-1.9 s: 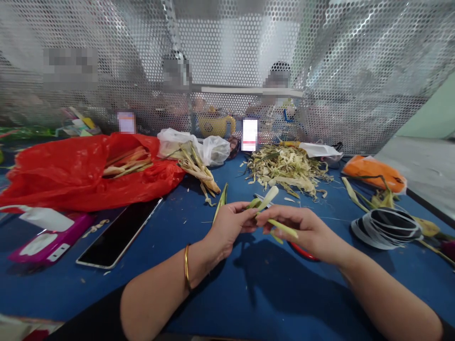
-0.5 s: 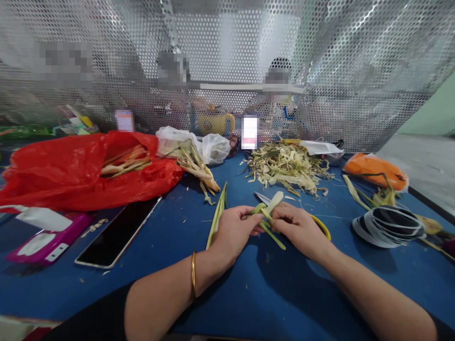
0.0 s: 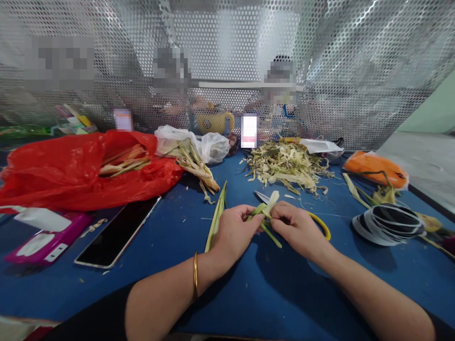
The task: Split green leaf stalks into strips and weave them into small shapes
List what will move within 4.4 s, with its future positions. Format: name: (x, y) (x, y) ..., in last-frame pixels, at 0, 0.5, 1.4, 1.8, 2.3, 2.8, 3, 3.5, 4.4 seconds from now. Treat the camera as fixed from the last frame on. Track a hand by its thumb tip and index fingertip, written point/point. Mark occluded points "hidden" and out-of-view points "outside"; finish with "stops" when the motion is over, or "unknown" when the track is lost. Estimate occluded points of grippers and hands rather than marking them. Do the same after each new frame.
green woven leaf strip piece: (264, 213) (266, 213) (287, 231) (283, 224) (261, 204) (261, 206) (260, 206) (259, 206) (264, 216)
left hand: (264, 216)/(265, 215) (263, 218)/(270, 214) (286, 238)/(292, 241) (296, 228)/(285, 235) (270, 207)/(269, 214) (272, 209)/(269, 215) (269, 210)/(266, 218) (271, 207)/(262, 215) (274, 208)/(276, 217)
right hand: (273, 220)/(283, 230) (272, 213)/(276, 224) (279, 186)/(286, 198) (288, 185)/(286, 198) (280, 187)/(278, 200) (278, 201)/(277, 195) (258, 236)/(250, 231) (260, 235)/(257, 236) (272, 200)/(269, 205)

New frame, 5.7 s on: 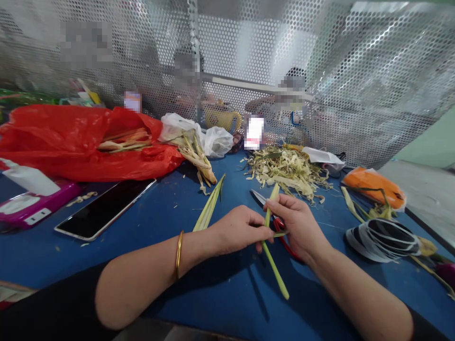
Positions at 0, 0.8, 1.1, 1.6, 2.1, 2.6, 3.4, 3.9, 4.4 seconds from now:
green woven leaf strip piece: (268, 233) (257, 202) (257, 204) (245, 191) (257, 205) (254, 205) (253, 200) (261, 220) (260, 213)
left hand: (273, 235)/(274, 246) (269, 209)/(265, 211) (267, 207)/(265, 211) (250, 179)/(254, 193) (269, 204)/(261, 209) (264, 190)/(264, 211) (260, 186)/(263, 205) (271, 217)/(262, 228) (266, 199)/(269, 224)
right hand: (263, 201)/(267, 212) (249, 230)/(245, 227) (251, 236)/(251, 247) (262, 206)/(265, 206) (263, 219)/(267, 243) (263, 224)/(275, 246) (290, 188)/(285, 212) (271, 192)/(270, 207) (282, 184)/(277, 185)

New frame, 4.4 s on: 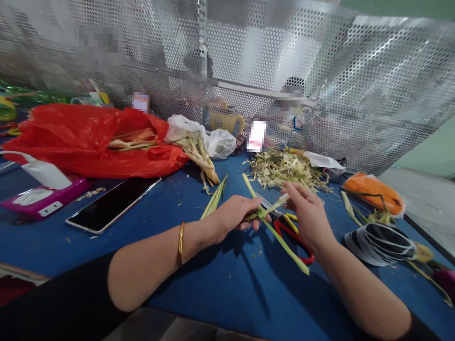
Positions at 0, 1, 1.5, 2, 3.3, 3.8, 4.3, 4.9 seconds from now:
green woven leaf strip piece: (261, 213) (258, 201) (258, 204) (257, 203) (263, 186) (256, 186) (262, 197) (257, 207)
left hand: (267, 200)/(269, 224) (262, 196)/(261, 207) (267, 209)/(262, 201) (266, 203)/(262, 200) (269, 201)/(272, 200) (253, 189)/(244, 199) (256, 184)/(252, 201) (265, 201)/(261, 209)
right hand: (283, 186)/(278, 187) (258, 229)/(247, 220) (249, 232)/(255, 244) (248, 230)/(253, 244) (288, 194)/(280, 209) (277, 198)/(275, 193) (271, 201)/(267, 206) (267, 205)/(266, 204)

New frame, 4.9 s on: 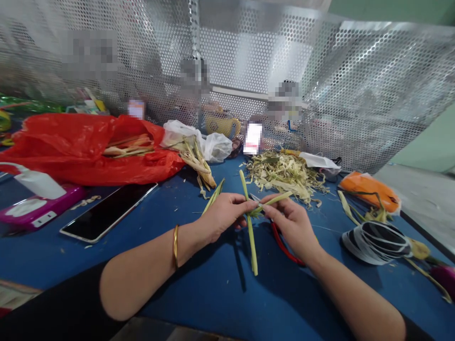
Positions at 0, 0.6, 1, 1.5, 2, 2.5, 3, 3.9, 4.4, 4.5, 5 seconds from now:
green woven leaf strip piece: (253, 209) (255, 218) (259, 227) (251, 214) (253, 211) (256, 209) (257, 208) (250, 201) (252, 206) (253, 209) (262, 215)
left hand: (261, 203)/(258, 211) (263, 213)/(251, 227) (265, 226)/(247, 237) (255, 208)/(248, 227) (259, 211)/(259, 218) (258, 210)/(259, 213) (266, 213)/(263, 214) (256, 206)/(254, 204) (256, 214)/(254, 209) (259, 219)/(261, 216) (264, 218)/(269, 221)
right hand: (263, 208)/(262, 206) (276, 196)/(275, 197) (261, 208)/(261, 209) (265, 217)/(262, 220) (257, 221)/(254, 227) (260, 217)/(256, 222) (251, 231)/(245, 234) (260, 212)/(261, 197) (260, 218)/(253, 217) (261, 215)/(256, 217) (265, 208)/(273, 221)

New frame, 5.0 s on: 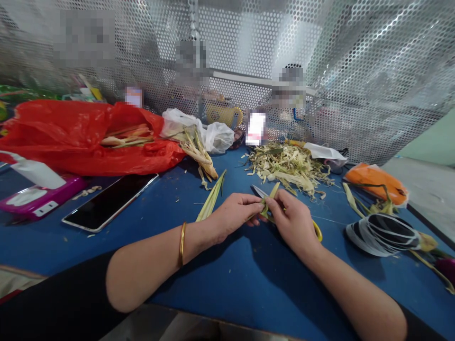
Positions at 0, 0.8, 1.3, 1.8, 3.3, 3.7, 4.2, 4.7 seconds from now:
green woven leaf strip piece: (265, 207) (261, 206) (262, 205) (254, 194) (260, 203) (260, 204) (261, 211) (266, 215)
left hand: (267, 209)/(272, 212) (261, 212)/(262, 204) (263, 210)/(260, 205) (255, 200)/(249, 191) (260, 208)/(258, 201) (262, 211)/(265, 206) (257, 214)/(267, 213) (261, 218)/(270, 219)
right hand: (268, 199)/(276, 212) (264, 199)/(272, 214) (265, 198)/(274, 213) (265, 208)/(261, 198) (264, 201)/(267, 205) (264, 201)/(265, 195) (263, 203)/(265, 206) (269, 199)/(272, 208)

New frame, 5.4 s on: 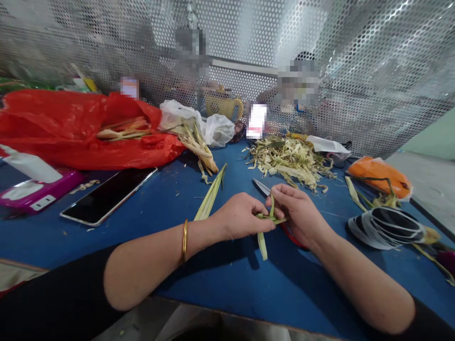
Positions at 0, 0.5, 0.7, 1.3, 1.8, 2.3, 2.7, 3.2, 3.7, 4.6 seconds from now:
green woven leaf strip piece: (269, 217) (266, 201) (260, 189) (261, 188) (262, 192) (265, 209) (263, 200) (265, 200) (265, 196) (263, 194)
left hand: (275, 225)/(263, 232) (272, 206)/(266, 213) (265, 189)/(261, 198) (272, 193)/(263, 193) (268, 187)/(264, 198) (282, 218)/(264, 226) (274, 193)/(262, 207) (279, 203)/(259, 213) (274, 195)/(262, 207) (271, 199)/(267, 195)
right hand: (269, 189)/(275, 199) (280, 177)/(278, 187) (263, 191)/(265, 206) (263, 206)/(275, 220) (273, 191)/(278, 207) (265, 197)/(272, 208) (270, 187)/(273, 189) (274, 187)/(281, 197) (280, 182)/(282, 183) (250, 228)/(252, 236)

